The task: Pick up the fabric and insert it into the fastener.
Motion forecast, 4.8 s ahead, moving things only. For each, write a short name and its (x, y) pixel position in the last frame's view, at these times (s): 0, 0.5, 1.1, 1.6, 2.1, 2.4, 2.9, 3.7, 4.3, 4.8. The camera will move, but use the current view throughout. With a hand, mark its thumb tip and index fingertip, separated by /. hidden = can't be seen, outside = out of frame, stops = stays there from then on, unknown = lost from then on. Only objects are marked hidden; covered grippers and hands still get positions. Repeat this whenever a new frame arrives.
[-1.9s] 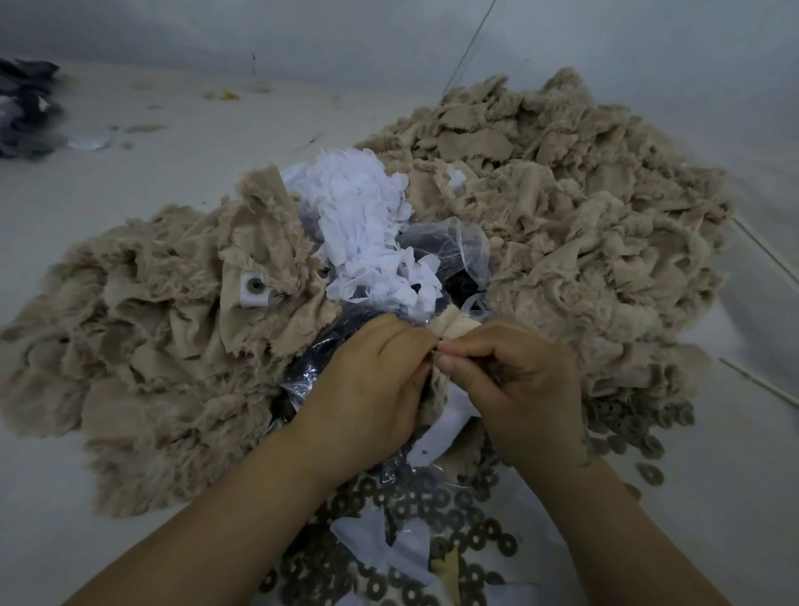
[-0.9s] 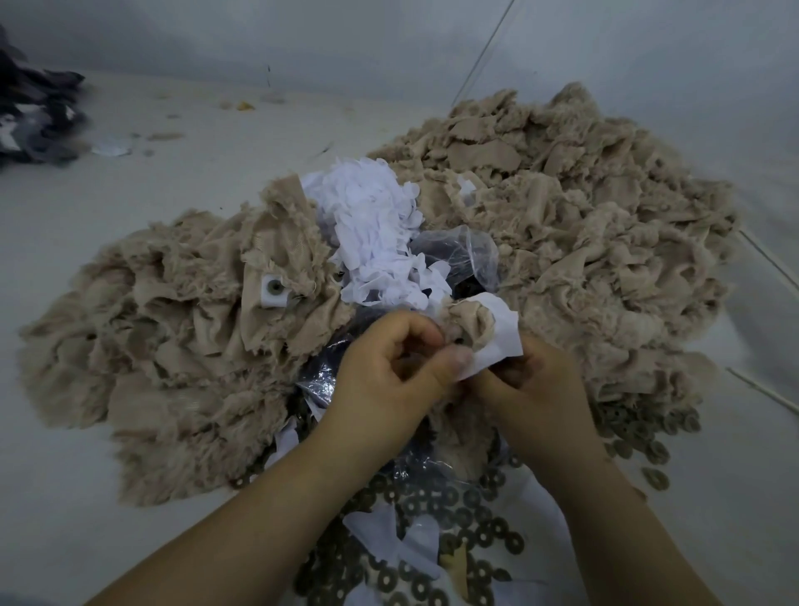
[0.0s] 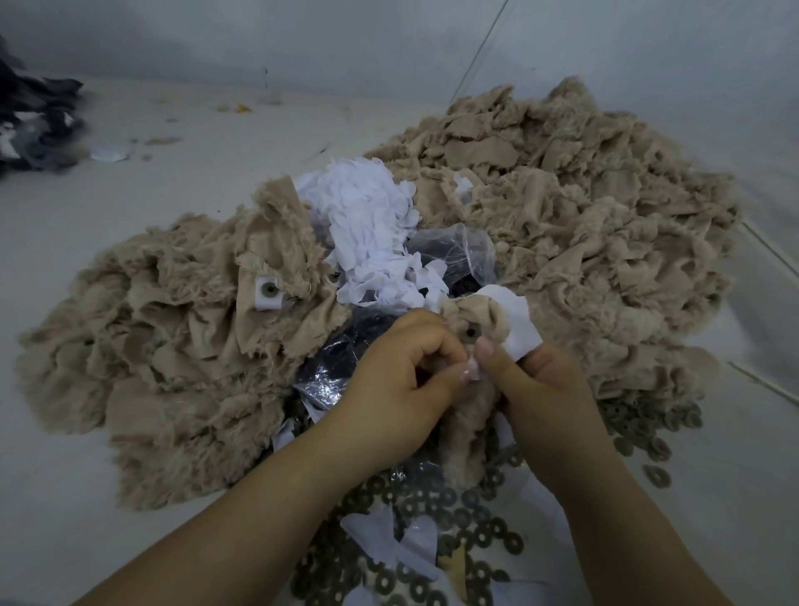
beige plush fabric piece: (472, 390) (476, 378) (489, 380) (488, 381) (490, 388) (482, 387) (477, 389) (398, 366) (412, 376) (419, 380)
white fabric strip with holes: (514, 327) (525, 333) (535, 336) (533, 337) (503, 337) (498, 335) (482, 329) (402, 295) (422, 313) (429, 318)
left hand: (470, 364)/(462, 374) (452, 349)/(453, 358) (459, 331)/(450, 360) (503, 361)/(485, 367) (474, 370)/(465, 373) (465, 363)/(454, 370) (448, 353)/(436, 354) (374, 318)/(366, 317) (400, 338)/(390, 339) (407, 341)/(399, 343)
right hand: (482, 340)/(457, 344) (493, 331)/(462, 318) (480, 341)/(468, 323) (492, 338)/(466, 331) (471, 365)/(453, 348) (480, 343)/(457, 331) (491, 326)/(459, 328) (466, 382)/(453, 371) (456, 378)/(459, 390) (445, 380)/(439, 382)

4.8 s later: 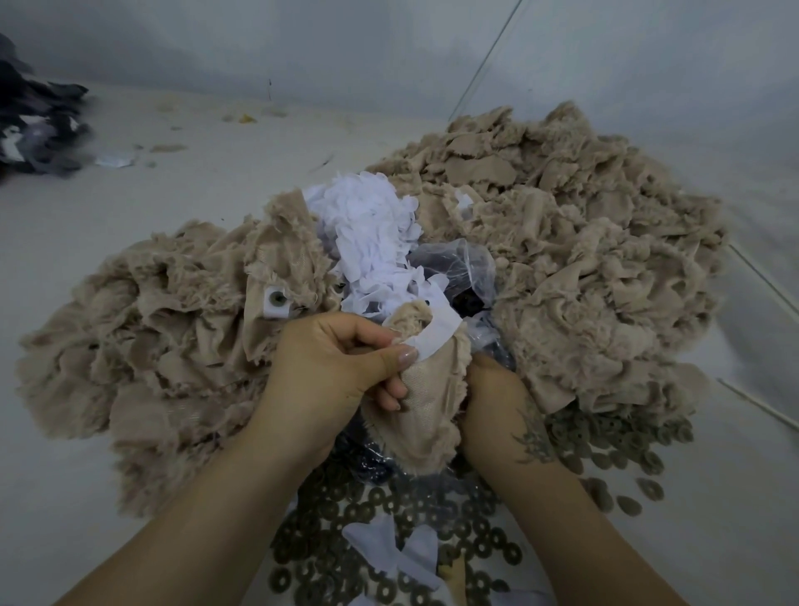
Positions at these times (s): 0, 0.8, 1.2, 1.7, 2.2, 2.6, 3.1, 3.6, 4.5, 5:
beige plush fabric piece: (424, 390) (467, 413) (474, 414) (473, 411) (470, 414) (472, 412) (479, 410) (471, 409) (474, 412) (469, 417)
white fabric strip with holes: (436, 330) (482, 349) (483, 358) (481, 352) (484, 344) (492, 344) (497, 342) (497, 340) (490, 344) (488, 349)
left hand: (414, 351)/(405, 353) (458, 374)/(447, 364) (462, 383)/(447, 376) (454, 380)/(438, 378) (457, 382)/(445, 383) (448, 366)/(448, 373) (461, 378)/(481, 379) (445, 357)/(454, 371) (460, 369)/(470, 368) (462, 379)/(468, 368)
right hand: (446, 391)/(440, 393) (467, 369)/(448, 356) (469, 379)/(446, 377) (465, 372)/(456, 361) (465, 362)/(470, 386) (472, 356)/(481, 391) (474, 355)/(491, 401) (479, 351)/(457, 357) (472, 359)/(461, 363) (468, 366)/(445, 371)

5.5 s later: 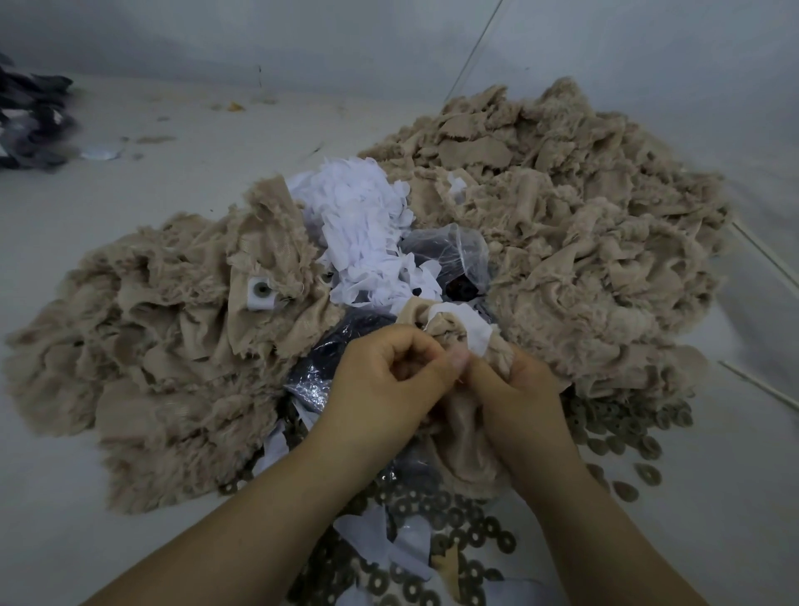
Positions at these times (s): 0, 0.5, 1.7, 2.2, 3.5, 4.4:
beige plush fabric piece: (459, 406) (461, 401) (455, 398) (454, 395) stops
white fabric strip with holes: (472, 326) (472, 327) (464, 329) (463, 327) (454, 328) (439, 325)
left hand: (453, 355)/(449, 367) (447, 357)/(450, 372) (439, 351)/(438, 373) (442, 358)/(444, 376) (422, 346)/(424, 356) (437, 358)/(423, 336)
right hand: (458, 344)/(449, 361) (460, 346)/(449, 357) (456, 350)/(482, 400) (456, 350)/(490, 397) (440, 364)/(440, 338) (446, 360)/(451, 368)

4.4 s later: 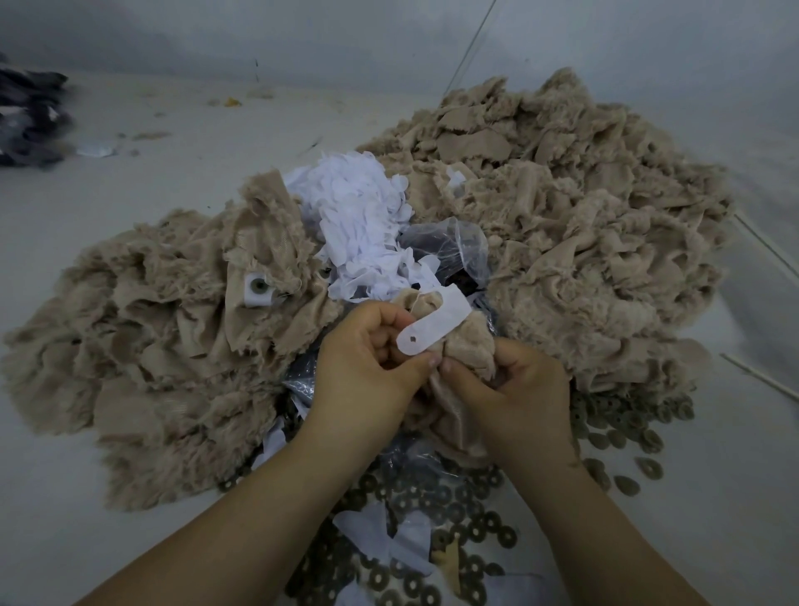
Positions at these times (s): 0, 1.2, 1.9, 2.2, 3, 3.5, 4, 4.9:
right hand: (445, 355)/(450, 364) (446, 352)/(443, 342) (450, 348)/(447, 349) (451, 349)/(446, 345) (454, 354)/(428, 342) (451, 357)/(443, 338) (445, 359)/(434, 348) (447, 351)/(445, 352)

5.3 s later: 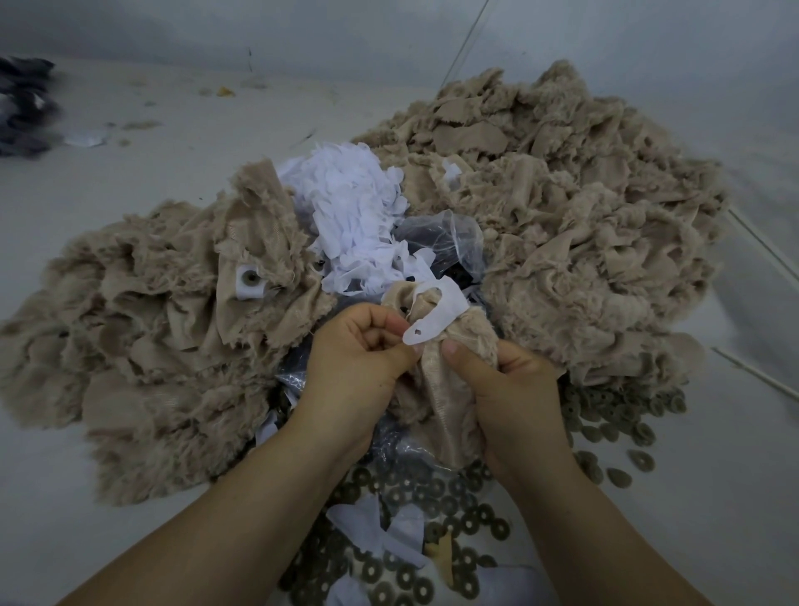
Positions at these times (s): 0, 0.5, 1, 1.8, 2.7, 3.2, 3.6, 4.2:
left hand: (420, 340)/(412, 334) (430, 341)/(423, 326) (426, 325)/(429, 329) (427, 324)/(449, 296) (438, 334)/(429, 340) (439, 346)/(427, 355) (444, 344)/(435, 354) (438, 341)/(434, 342)
right hand: (448, 345)/(441, 345) (448, 342)/(425, 341) (453, 336)/(421, 335) (450, 337)/(415, 330) (442, 347)/(432, 336) (446, 345)/(440, 347) (452, 341)/(446, 345) (446, 334)/(446, 330)

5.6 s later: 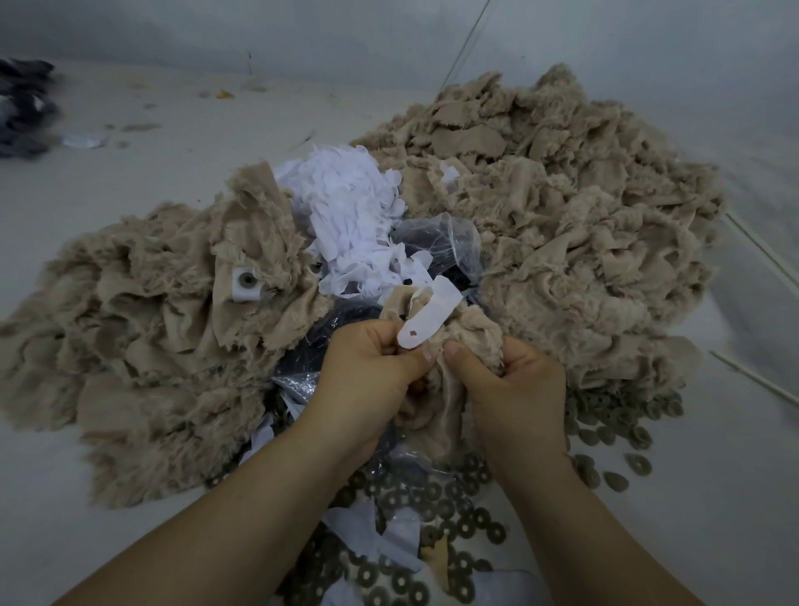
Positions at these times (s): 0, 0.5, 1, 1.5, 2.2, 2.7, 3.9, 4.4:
white fabric strip with holes: (429, 312) (430, 317) (436, 312) (439, 320) (437, 317) (436, 319) (439, 324) (448, 323)
left hand: (425, 352)/(432, 361) (423, 352)/(416, 358) (424, 337)/(432, 335) (422, 350)/(438, 346) (434, 343)/(436, 364) (437, 351)/(429, 360) (420, 351)/(417, 371) (430, 361)/(428, 338)
right hand: (447, 342)/(446, 343) (449, 345)/(448, 341) (440, 346)/(447, 364) (441, 345)/(447, 360) (435, 341)/(444, 354) (439, 345)/(443, 347) (442, 347)/(446, 355) (447, 343)/(452, 304)

